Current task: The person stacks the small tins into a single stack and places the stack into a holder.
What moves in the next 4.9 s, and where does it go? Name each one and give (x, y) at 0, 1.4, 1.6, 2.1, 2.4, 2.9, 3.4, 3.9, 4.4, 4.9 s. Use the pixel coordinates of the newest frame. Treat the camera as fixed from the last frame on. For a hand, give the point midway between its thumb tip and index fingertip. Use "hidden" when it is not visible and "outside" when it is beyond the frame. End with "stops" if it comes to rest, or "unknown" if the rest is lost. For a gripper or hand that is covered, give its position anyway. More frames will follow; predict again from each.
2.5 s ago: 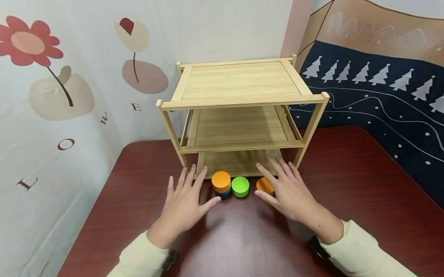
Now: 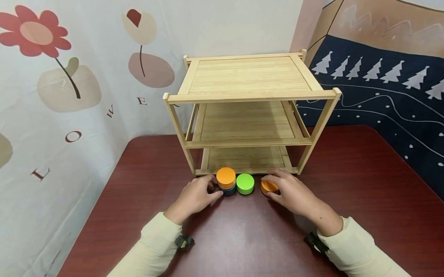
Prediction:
orange round tin: (269, 185) (269, 187) (268, 186) (268, 184) (267, 184) (265, 184) (263, 183) (259, 181) (255, 178) (251, 176)
right hand: (259, 187) (259, 187) (259, 187) (258, 186) (257, 186) (254, 188) (251, 187) (247, 185) (243, 182) (240, 181)

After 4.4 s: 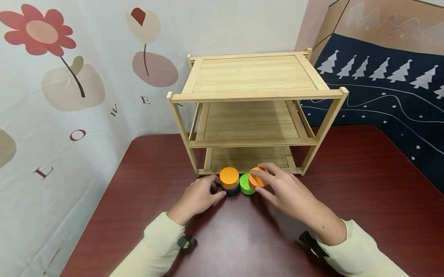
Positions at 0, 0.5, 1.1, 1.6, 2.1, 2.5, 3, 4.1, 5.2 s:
orange round tin: (259, 178) (255, 176) (255, 175) (255, 175) (249, 173) (245, 170) (241, 168) (233, 168) (229, 169)
right hand: (247, 182) (243, 181) (243, 181) (242, 180) (237, 177) (233, 176) (229, 174) (222, 173) (219, 174)

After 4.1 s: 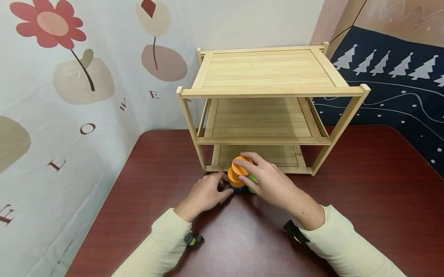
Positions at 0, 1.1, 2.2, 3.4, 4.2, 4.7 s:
right hand: (230, 171) (227, 172) (231, 171) (247, 170) (246, 175) (246, 178)

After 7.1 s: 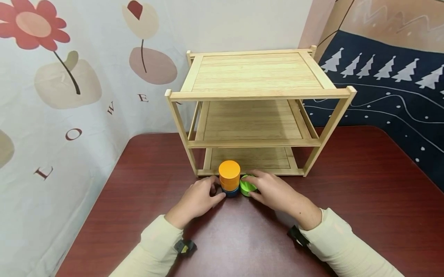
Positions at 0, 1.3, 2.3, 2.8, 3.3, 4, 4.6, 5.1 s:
green round tin: (248, 185) (250, 185) (251, 184) (251, 181) (252, 178) (254, 175) stops
right hand: (239, 188) (241, 187) (242, 185) (242, 183) (243, 180) (243, 177) stops

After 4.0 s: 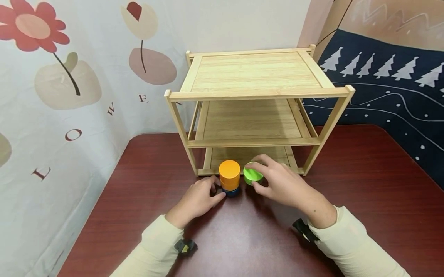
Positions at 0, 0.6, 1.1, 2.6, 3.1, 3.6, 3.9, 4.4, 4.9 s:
green round tin: (253, 174) (254, 172) (254, 171) (246, 165) (245, 164) (241, 163) (237, 161) (233, 161) (230, 161)
right hand: (243, 176) (244, 175) (245, 174) (236, 167) (234, 166) (231, 166) (227, 165) (222, 164) (219, 164)

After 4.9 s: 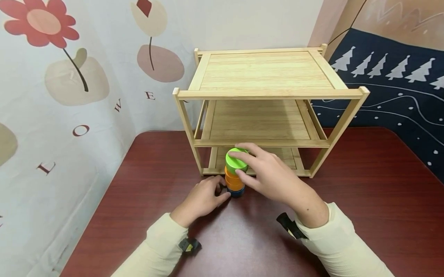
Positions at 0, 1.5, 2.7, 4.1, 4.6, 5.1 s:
right hand: (226, 164) (225, 165) (228, 164) (249, 165) (247, 169) (244, 171)

